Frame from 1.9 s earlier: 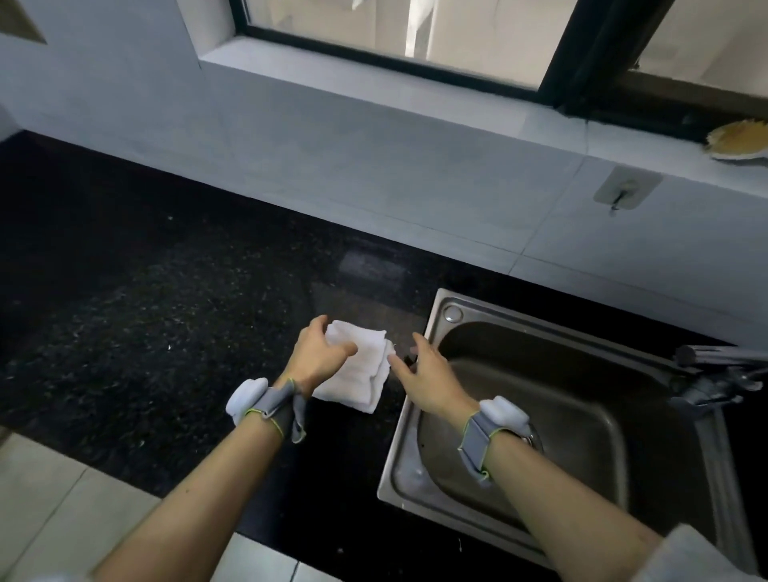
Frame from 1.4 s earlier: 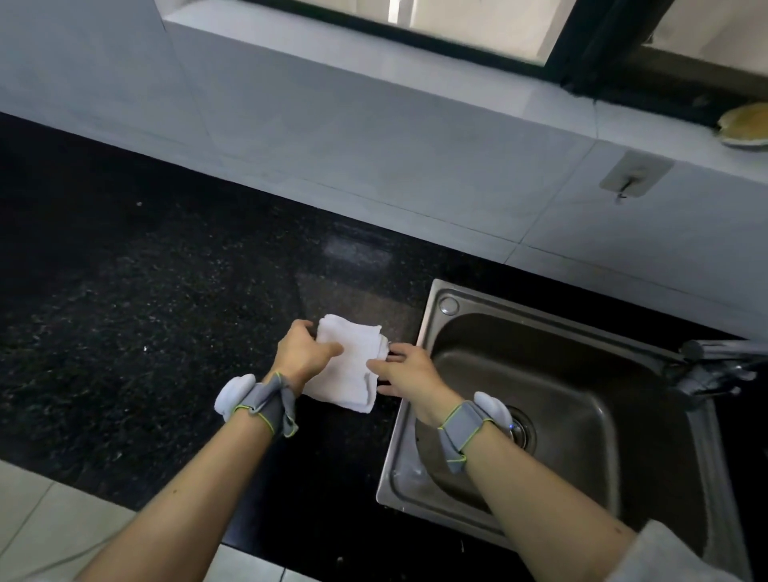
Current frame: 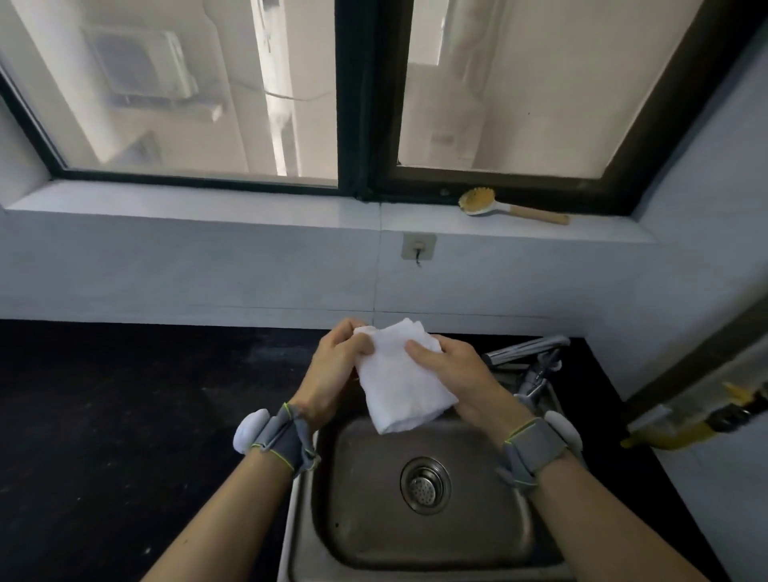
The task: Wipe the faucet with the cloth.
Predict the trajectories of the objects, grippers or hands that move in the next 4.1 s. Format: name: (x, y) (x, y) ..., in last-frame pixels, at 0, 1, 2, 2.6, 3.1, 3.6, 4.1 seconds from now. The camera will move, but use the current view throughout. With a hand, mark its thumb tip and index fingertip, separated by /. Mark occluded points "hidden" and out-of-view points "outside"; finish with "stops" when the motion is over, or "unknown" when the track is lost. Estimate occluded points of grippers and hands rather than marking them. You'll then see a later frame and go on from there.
white cloth: (401, 376) (486, 395) (519, 417) (564, 334) (509, 340) (509, 354) (509, 342)
left hand: (371, 349)/(370, 347) (498, 373)/(490, 350) (506, 411)/(504, 379) (495, 355)/(475, 337) (500, 362)/(487, 362) (497, 365)/(486, 370) (496, 361)/(483, 362)
right hand: (407, 345)/(406, 346) (497, 375)/(476, 389) (526, 395)/(505, 398) (561, 322)/(564, 320) (523, 354)/(513, 340) (515, 374)/(498, 354) (505, 344)/(501, 350)

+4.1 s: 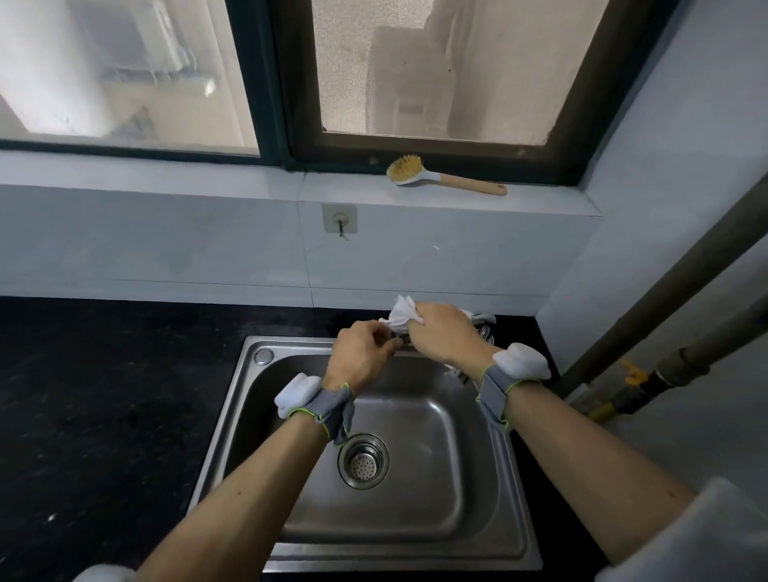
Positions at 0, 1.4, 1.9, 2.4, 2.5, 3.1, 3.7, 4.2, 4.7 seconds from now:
white cloth: (422, 318) (432, 319) (425, 334) (421, 331) (426, 328) (428, 317) (425, 328) stops
right hand: (413, 320)/(411, 326) (425, 317)/(426, 324) (410, 359)/(402, 326) (411, 360)/(411, 317) (421, 358)/(421, 315) (417, 310)/(422, 314) (419, 312)/(412, 330) (413, 324)/(410, 329) (426, 314)/(427, 322)

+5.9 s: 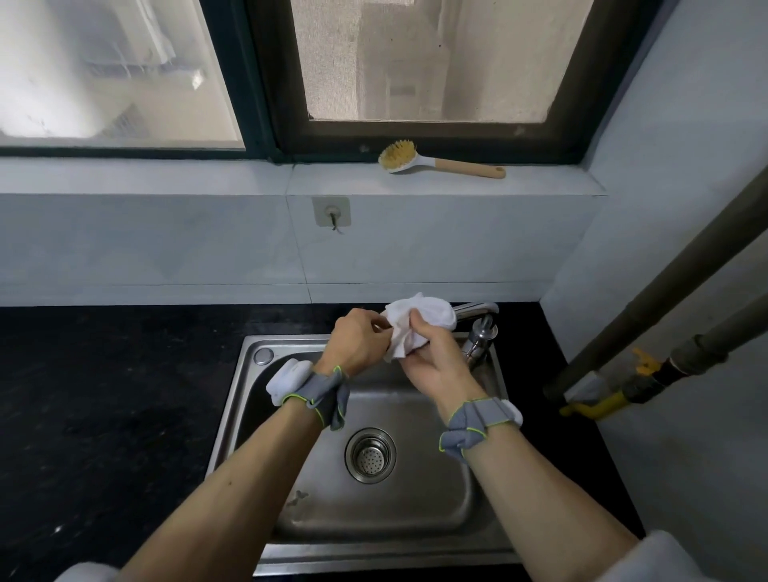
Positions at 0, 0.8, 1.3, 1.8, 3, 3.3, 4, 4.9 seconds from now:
white cloth: (416, 322) (425, 324) (439, 318) (437, 315) (459, 310) (465, 309) (443, 319) (468, 309)
left hand: (387, 329)/(392, 333) (391, 327)/(390, 323) (404, 329)/(393, 327) (399, 326)/(388, 327) (401, 329)/(392, 326) stops
right hand: (404, 314)/(396, 311) (420, 314)/(424, 319) (449, 304)/(435, 306) (433, 306)/(423, 303) unknown

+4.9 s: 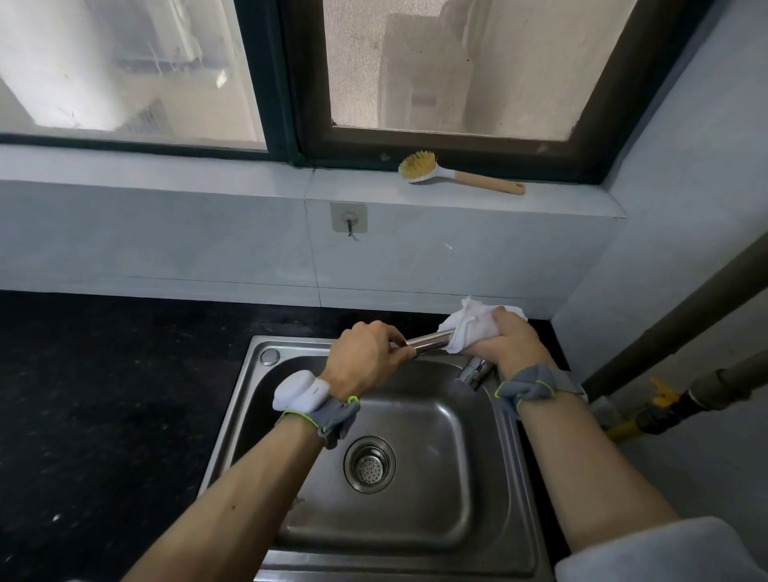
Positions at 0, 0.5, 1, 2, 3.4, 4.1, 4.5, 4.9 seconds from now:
white cloth: (480, 324) (458, 334) (443, 345) (482, 320) (496, 310) (493, 311) (468, 317) (427, 332)
left hand: (417, 343)/(406, 341) (415, 348)/(408, 345) (403, 345)/(399, 339) (416, 348)/(400, 347) (412, 347)/(405, 347) (414, 348)/(405, 351) (412, 354)/(405, 344) (405, 356)/(400, 331)
right hand: (463, 288)/(465, 310) (456, 316)/(461, 324) (431, 331)/(431, 337) (475, 326)/(491, 320) (499, 303)/(486, 323) (495, 308)/(488, 323) (456, 307)/(464, 329) (413, 314)/(427, 335)

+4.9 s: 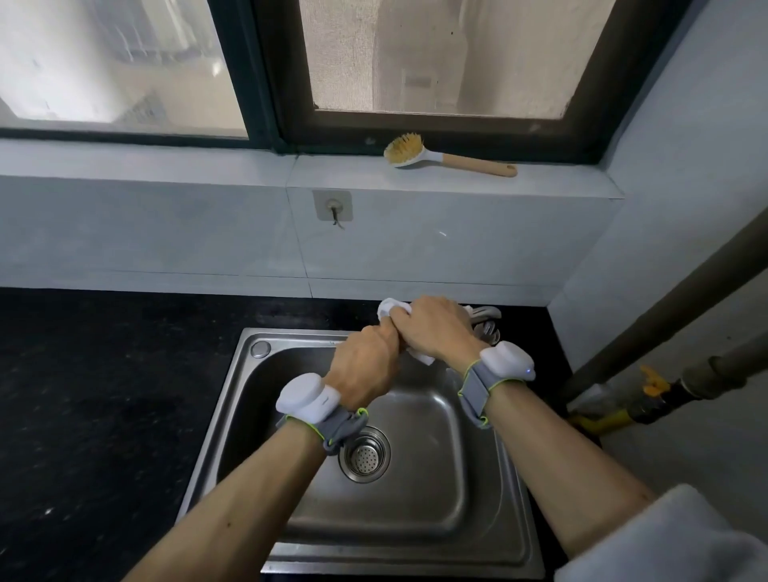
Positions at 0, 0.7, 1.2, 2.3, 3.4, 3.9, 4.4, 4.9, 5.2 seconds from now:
white cloth: (414, 322) (444, 316) (495, 300) (474, 315) (498, 325) (495, 324) (502, 320) (509, 324) (501, 334)
left hand: (390, 346)/(386, 321) (398, 345)/(384, 341) stops
right hand: (399, 304)/(414, 325) (438, 321)/(446, 328) (498, 295)/(488, 308) (462, 298)/(479, 321) (473, 336)/(484, 335) (467, 335)/(485, 337) (510, 338)/(514, 337) (501, 346)/(496, 342) (488, 343)/(491, 345)

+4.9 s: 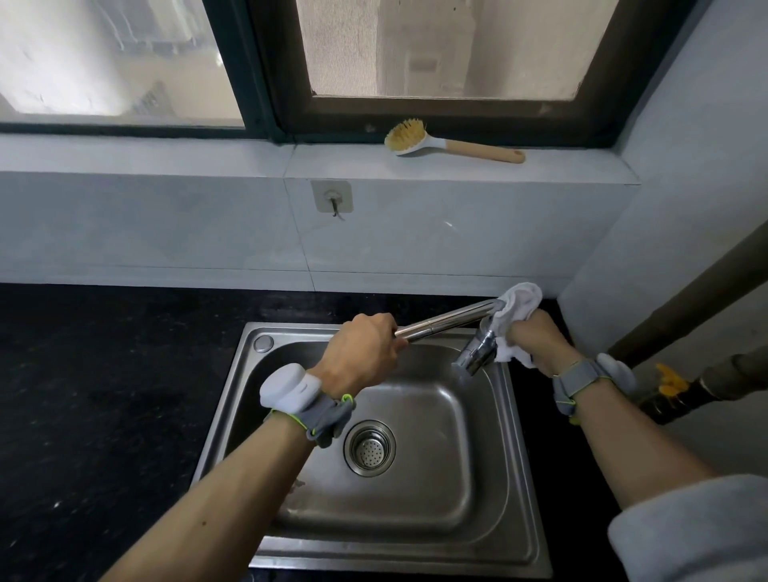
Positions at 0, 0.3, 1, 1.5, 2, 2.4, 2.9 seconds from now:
white cloth: (516, 318) (508, 328) (517, 320) (497, 298) (507, 309) (506, 340) (501, 310)
left hand: (404, 337)/(391, 335) (405, 337)/(392, 335) (404, 338)/(393, 335) (405, 335)/(395, 333) (405, 335)/(397, 334) (399, 323)/(391, 321) (396, 318)/(393, 318)
right hand: (508, 340)/(503, 336) (495, 337)/(497, 339) (512, 315)/(506, 312) (493, 298)/(494, 302) (502, 305)/(496, 322) (509, 340)/(499, 352) (498, 306)/(491, 310)

